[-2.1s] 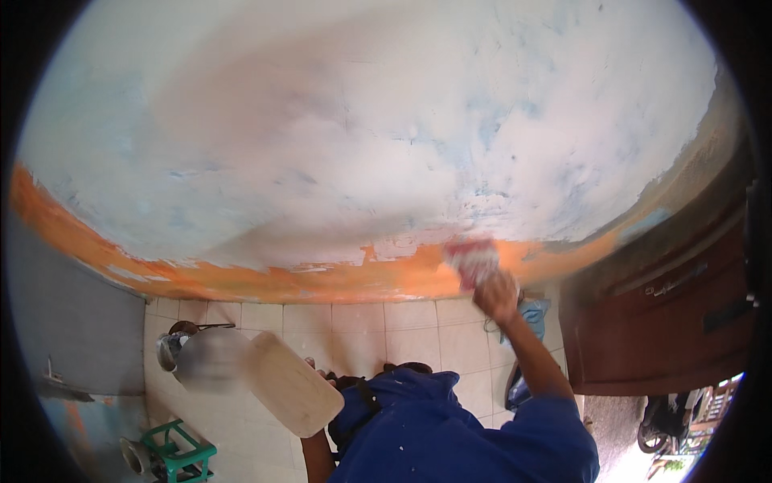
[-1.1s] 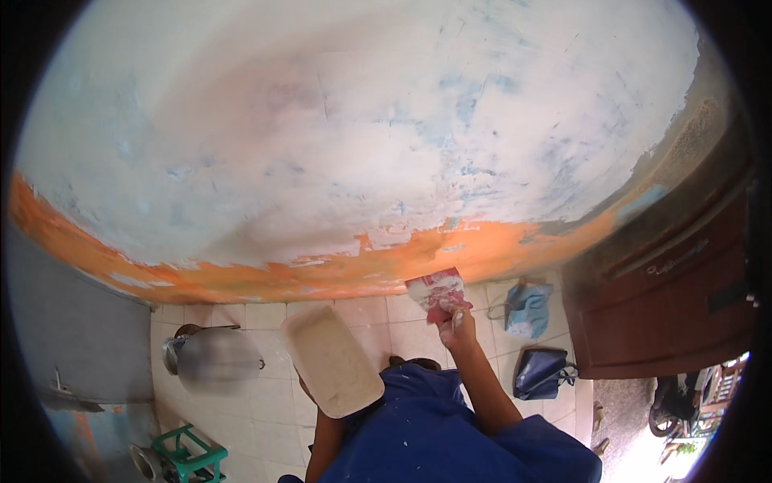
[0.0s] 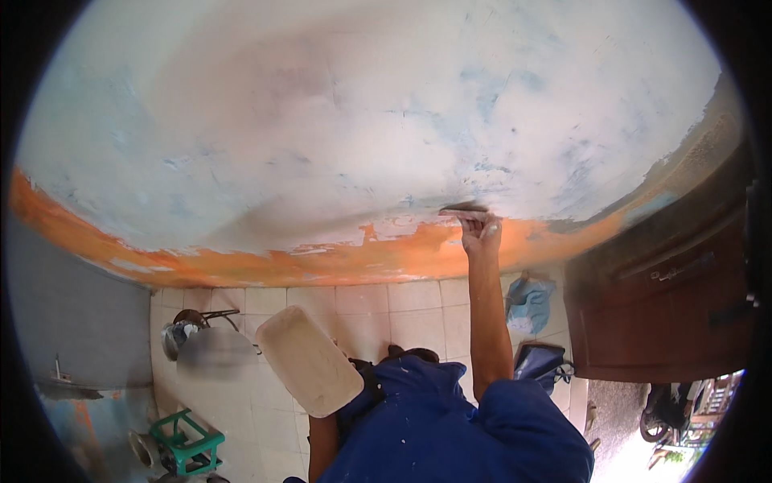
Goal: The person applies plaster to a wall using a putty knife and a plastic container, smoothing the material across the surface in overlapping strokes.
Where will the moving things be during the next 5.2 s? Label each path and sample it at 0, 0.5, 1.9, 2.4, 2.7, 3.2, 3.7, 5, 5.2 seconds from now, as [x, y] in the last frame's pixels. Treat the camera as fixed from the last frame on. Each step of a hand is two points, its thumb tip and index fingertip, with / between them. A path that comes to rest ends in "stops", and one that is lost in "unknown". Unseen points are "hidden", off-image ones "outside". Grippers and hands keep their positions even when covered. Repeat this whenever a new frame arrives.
red putty knife: [470, 216] [446, 298] [282, 343] [287, 342] [298, 345] [413, 318] [426, 254] [423, 206] [431, 227]
rectangular plastic plaster container: [309, 361] [338, 353] [287, 332] [293, 334] [304, 340] [303, 336] [282, 339] [263, 339] [268, 339]
left hand: [292, 366]/[314, 347] [297, 355]/[316, 334] [249, 330]/[281, 313] [255, 330]/[288, 312] [262, 330]/[291, 314] [270, 330]/[299, 312] [264, 345]/[294, 324] [243, 349]/[273, 325] [247, 347]/[278, 325]
right hand: [477, 222]/[475, 216] [466, 316]/[459, 304] [291, 351]/[299, 332] [292, 352]/[300, 333] [311, 352]/[316, 335] [426, 339]/[423, 318] [427, 256]/[427, 247] [439, 204]/[431, 202] [438, 242]/[436, 228]

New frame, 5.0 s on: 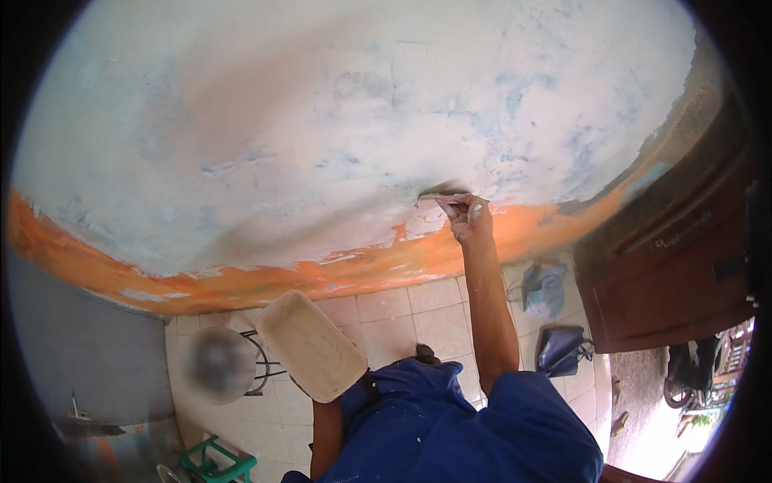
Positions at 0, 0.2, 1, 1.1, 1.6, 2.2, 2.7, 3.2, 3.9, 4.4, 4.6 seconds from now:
red putty knife: [450, 199] [463, 217] [459, 216] [454, 237] [456, 184] [458, 220] [465, 214] [431, 185] [425, 184] [424, 254] [413, 203]
right hand: [464, 196]/[457, 195] [471, 230]/[467, 217] [463, 230]/[457, 219] [459, 246]/[456, 235] [475, 174]/[469, 175] [463, 222]/[460, 220] [470, 219]/[463, 212] [439, 176]/[434, 174] [437, 175]/[430, 177] [432, 251]/[424, 245] [426, 203]/[417, 205]

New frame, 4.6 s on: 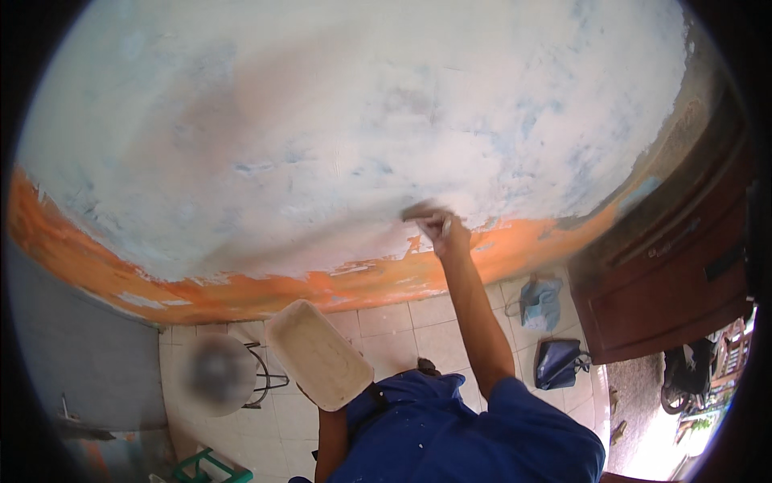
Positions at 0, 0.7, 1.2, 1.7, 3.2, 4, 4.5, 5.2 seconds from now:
red putty knife: [428, 216] [432, 260] [437, 190] [412, 205] [456, 244] [460, 241] [500, 190] [454, 198]
rectangular plastic plaster container: [318, 355] [319, 356] [314, 356] [313, 356] hidden hidden hidden [336, 354]
right hand: [441, 217]/[432, 218] [433, 259]/[428, 252] [445, 194]/[436, 191] [425, 200]/[418, 204] [461, 244]/[453, 245] [461, 242]/[455, 243] [505, 217]/[499, 215] [471, 191]/[461, 192]

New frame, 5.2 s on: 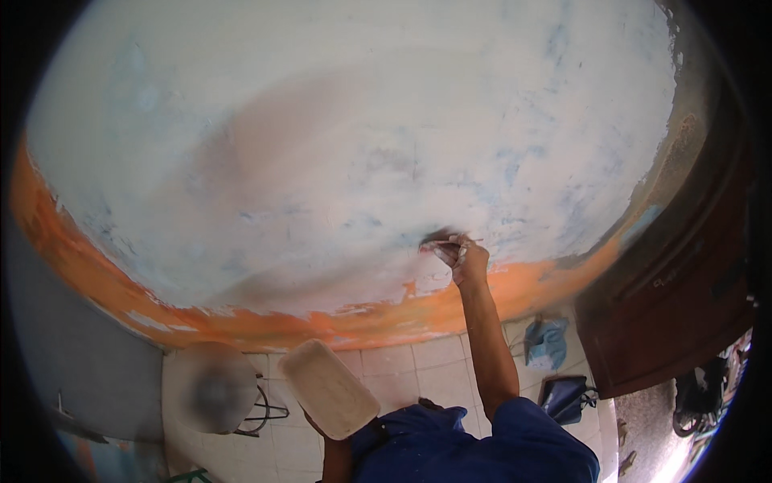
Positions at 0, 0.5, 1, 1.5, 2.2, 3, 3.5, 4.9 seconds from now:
red putty knife: [443, 244] [451, 302] [433, 237] [406, 265] [401, 278] [390, 254] [400, 326] [489, 243]
rectangular plastic plaster container: [328, 389] [323, 389] [318, 392] [308, 387] [297, 382] [296, 384] [308, 381] [349, 370]
left hand: [300, 402]/[316, 378] [300, 402]/[321, 377] [293, 403]/[321, 379] [288, 395]/[324, 375] [286, 391]/[316, 369] [280, 393]/[313, 372] [281, 392]/[316, 374] [335, 377]/[360, 361]
right hand: [459, 236]/[449, 238] [445, 302]/[446, 299] [441, 245]/[435, 247] [417, 265]/[411, 265] [407, 281]/[404, 277] [398, 250]/[394, 251] [413, 353]/[405, 344] [500, 233]/[494, 236]

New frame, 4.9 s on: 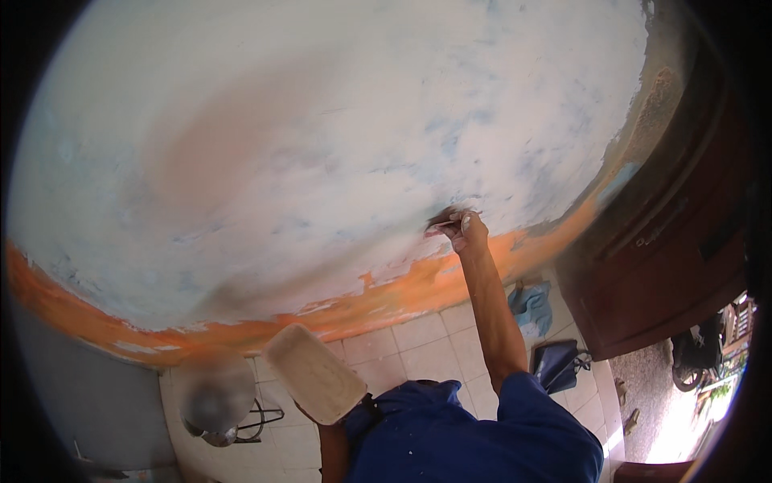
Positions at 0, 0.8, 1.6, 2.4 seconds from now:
red putty knife: [448, 222] [455, 293] [381, 374] [402, 377]
rectangular plastic plaster container: [316, 374] [350, 374] [375, 360] [388, 365]
left hand: [303, 383]/[326, 363] [320, 384]/[333, 363] [341, 378]/[359, 355] [356, 382]/[378, 353]
right hand: [460, 210]/[452, 215] [466, 300]/[463, 294] [400, 387]/[398, 357] [406, 384]/[408, 364]

